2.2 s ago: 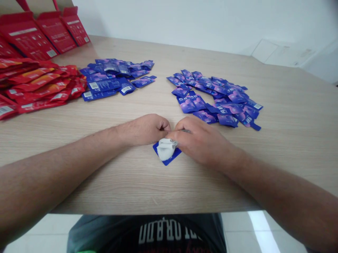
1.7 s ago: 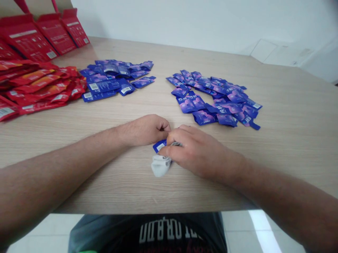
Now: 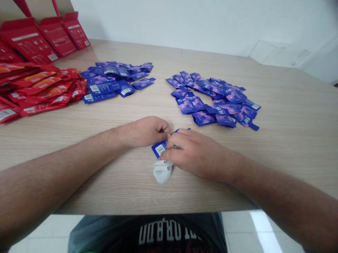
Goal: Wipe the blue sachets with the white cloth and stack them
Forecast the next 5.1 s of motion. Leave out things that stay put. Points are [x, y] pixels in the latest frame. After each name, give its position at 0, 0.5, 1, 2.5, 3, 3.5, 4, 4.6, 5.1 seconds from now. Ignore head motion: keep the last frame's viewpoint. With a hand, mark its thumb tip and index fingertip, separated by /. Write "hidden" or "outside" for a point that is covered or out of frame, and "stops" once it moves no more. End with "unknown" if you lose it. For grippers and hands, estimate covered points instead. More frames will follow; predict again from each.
white cloth: [163, 171] [179, 137] [178, 143] [173, 148] [175, 158] [167, 153] [161, 159] [162, 172] [180, 136]
right hand: [174, 155]/[167, 154] [185, 138]/[178, 135] [187, 138]/[181, 136] [180, 147]/[173, 145] [188, 146]/[179, 146] [177, 146]/[172, 144] [169, 150]/[166, 149] [173, 157]/[167, 158] [187, 136]/[180, 133]

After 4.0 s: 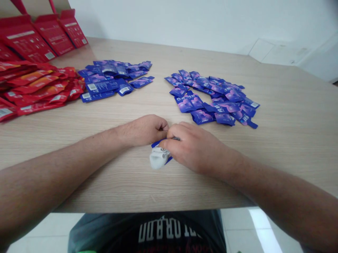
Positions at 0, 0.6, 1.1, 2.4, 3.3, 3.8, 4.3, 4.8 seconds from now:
white cloth: [159, 157] [160, 171] [178, 134] [192, 110] [171, 142] [158, 165] [157, 151] [153, 157]
blue sachet: [165, 146] [164, 144] [167, 148] [170, 140] [165, 148] [161, 145] [167, 154] [166, 157]
left hand: [165, 136]/[165, 140] [165, 136]/[165, 141] [165, 138]/[165, 142] [170, 143]/[165, 135] [161, 136]/[162, 140] [162, 136]/[163, 140] [162, 138]/[163, 141] [162, 139]/[162, 142]
right hand: [166, 148]/[164, 147] [170, 156]/[164, 156] [185, 134]/[178, 132] [196, 114]/[193, 106] [180, 139]/[172, 136] [171, 150]/[165, 151] [164, 147]/[161, 145] [161, 150]/[157, 148]

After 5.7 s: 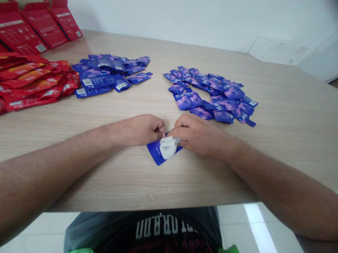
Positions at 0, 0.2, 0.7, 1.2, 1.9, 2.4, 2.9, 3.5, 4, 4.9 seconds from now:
white cloth: [168, 147] [172, 138] [172, 143] [171, 136] [173, 160] [179, 138] [178, 138] [177, 136] [177, 136] [181, 137]
blue sachet: [162, 149] [166, 148] [164, 148] [164, 149] [163, 146] [140, 106] [133, 90] [127, 74] stops
blue sachet: [177, 89] [177, 89] [177, 89] [177, 89] [177, 89] [177, 89] [177, 89] [182, 86] [178, 99] [166, 142]
left hand: [162, 137]/[163, 140] [161, 137]/[162, 140] [160, 136]/[163, 140] [163, 138]/[161, 141] [160, 137]/[161, 141] [133, 98]/[131, 102] unknown
right hand: [182, 137]/[174, 136] [179, 135]/[172, 134] [178, 139]/[172, 139] [183, 132]/[176, 128] [186, 145]/[177, 144] [187, 136]/[181, 135] [187, 135]/[180, 134] [187, 134]/[180, 132] [186, 134]/[180, 131] [189, 135]/[179, 132]

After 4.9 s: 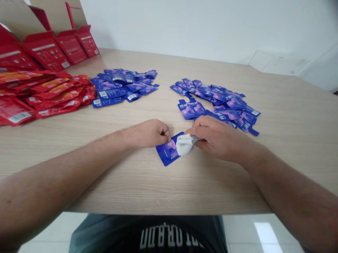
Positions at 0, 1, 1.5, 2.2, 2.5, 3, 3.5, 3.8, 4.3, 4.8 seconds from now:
white cloth: [185, 144] [175, 153] [179, 146] [181, 150] [179, 161] [179, 143] [171, 166] [161, 163] [167, 155] [160, 174]
blue sachet: [171, 149] [170, 153] [172, 151] [172, 151] [171, 150] [173, 152] [169, 149] [165, 150] [174, 157] [167, 150]
right hand: [193, 142]/[184, 139] [187, 144]/[178, 143] [184, 146]/[177, 144] [185, 147]/[177, 146] [185, 150]/[177, 150] [186, 142]/[179, 141] [181, 151]/[175, 151] [176, 152]/[171, 151] [173, 153]/[170, 152] [170, 159]/[167, 158]

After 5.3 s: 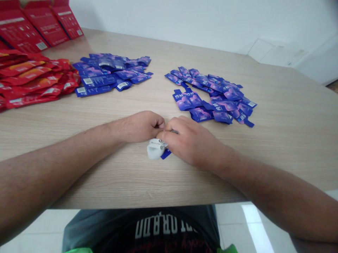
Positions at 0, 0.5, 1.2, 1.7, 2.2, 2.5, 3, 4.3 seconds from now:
white cloth: [156, 148] [164, 164] [187, 110] [190, 108] [175, 138] [164, 144] [158, 164] [166, 149]
blue sachet: [166, 151] [164, 142] [162, 121] [166, 138] [163, 145] [162, 149] [160, 144] [160, 147]
left hand: [162, 135]/[162, 139] [162, 135]/[162, 139] [155, 124]/[151, 126] [162, 139]/[158, 128] [162, 136]/[157, 141] stops
right hand: [166, 146]/[162, 145] [172, 149]/[167, 148] [191, 115]/[190, 109] [193, 112]/[193, 106] [187, 135]/[176, 131] [175, 138]/[169, 136] [167, 149]/[160, 150] [178, 139]/[171, 138]

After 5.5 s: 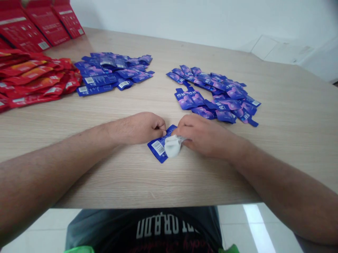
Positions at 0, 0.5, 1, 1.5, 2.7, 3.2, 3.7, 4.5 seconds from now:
white cloth: [173, 145] [156, 150] [163, 166] [176, 133] [156, 165] [165, 165] [169, 152] [167, 150]
blue sachet: [164, 144] [162, 152] [161, 143] [167, 145] [159, 143] [164, 137] [118, 52] hidden
left hand: [162, 134]/[160, 140] [161, 134]/[159, 139] [161, 134]/[160, 140] [163, 134]/[160, 140] [162, 134]/[160, 140] [161, 129]/[156, 136] [114, 54]/[110, 60] [177, 95]/[173, 94]
right hand: [177, 142]/[170, 142] [168, 143]/[161, 142] [172, 149]/[166, 150] [182, 136]/[173, 133] [169, 148]/[164, 147] [173, 157]/[163, 157] [179, 147]/[167, 145] [177, 146]/[168, 142]

